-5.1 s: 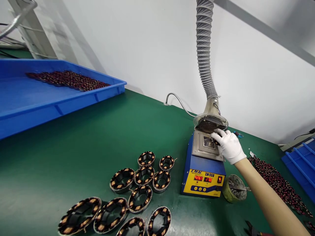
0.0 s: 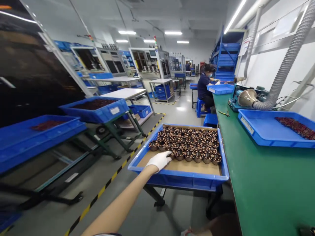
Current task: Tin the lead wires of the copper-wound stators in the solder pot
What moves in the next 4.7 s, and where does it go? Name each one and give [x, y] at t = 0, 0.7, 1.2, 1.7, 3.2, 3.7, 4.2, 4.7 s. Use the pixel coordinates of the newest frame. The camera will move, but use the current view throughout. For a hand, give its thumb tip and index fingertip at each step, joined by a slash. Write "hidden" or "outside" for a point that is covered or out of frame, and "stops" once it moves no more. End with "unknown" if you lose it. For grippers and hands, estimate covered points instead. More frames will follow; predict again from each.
left hand: [170, 158]/[171, 155] outside unknown

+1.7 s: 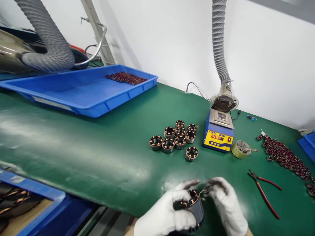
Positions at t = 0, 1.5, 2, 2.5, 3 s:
copper-wound stator: [190, 210] [192, 200] [186, 198] [188, 195] [187, 195]
left hand: [196, 220]/[194, 209] [192, 187]/[192, 182] [180, 174]/[180, 173] [174, 166]/[174, 162] [186, 182]/[184, 178]
right hand: [214, 191]/[212, 181] [200, 193]/[184, 197] [183, 210]/[190, 185] [178, 203]/[189, 187] [177, 204]/[189, 185]

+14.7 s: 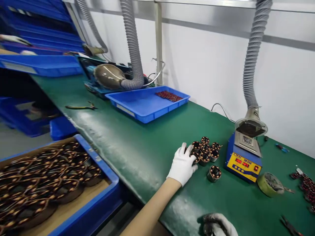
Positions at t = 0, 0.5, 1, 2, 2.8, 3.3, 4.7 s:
copper-wound stator: [195, 157] [212, 217] outside [222, 219] [220, 219] [222, 223] [213, 218]
left hand: [195, 169]/[195, 162] [214, 231]/[219, 220] outside/[235, 235] [218, 200]/[217, 195] [219, 191]/[217, 191] [221, 216]/[219, 203] [216, 199]/[212, 199]

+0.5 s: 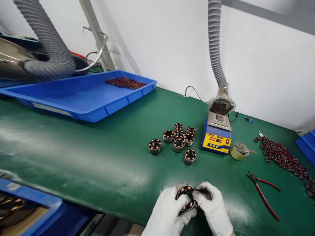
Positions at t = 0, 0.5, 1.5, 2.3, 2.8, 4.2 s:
copper-wound stator: [186, 198] [198, 217] [193, 197] [192, 197] [195, 199] [188, 198]
left hand: [190, 207]/[193, 197] [201, 221]/[205, 206] [189, 181]/[190, 177] [190, 173]/[190, 173] [193, 194]/[193, 182] [187, 181]/[185, 182]
right hand: [193, 193]/[195, 193] [229, 187]/[225, 182] [199, 193]/[187, 190] [198, 194]/[190, 190] [202, 189]/[185, 197] [177, 206]/[186, 192]

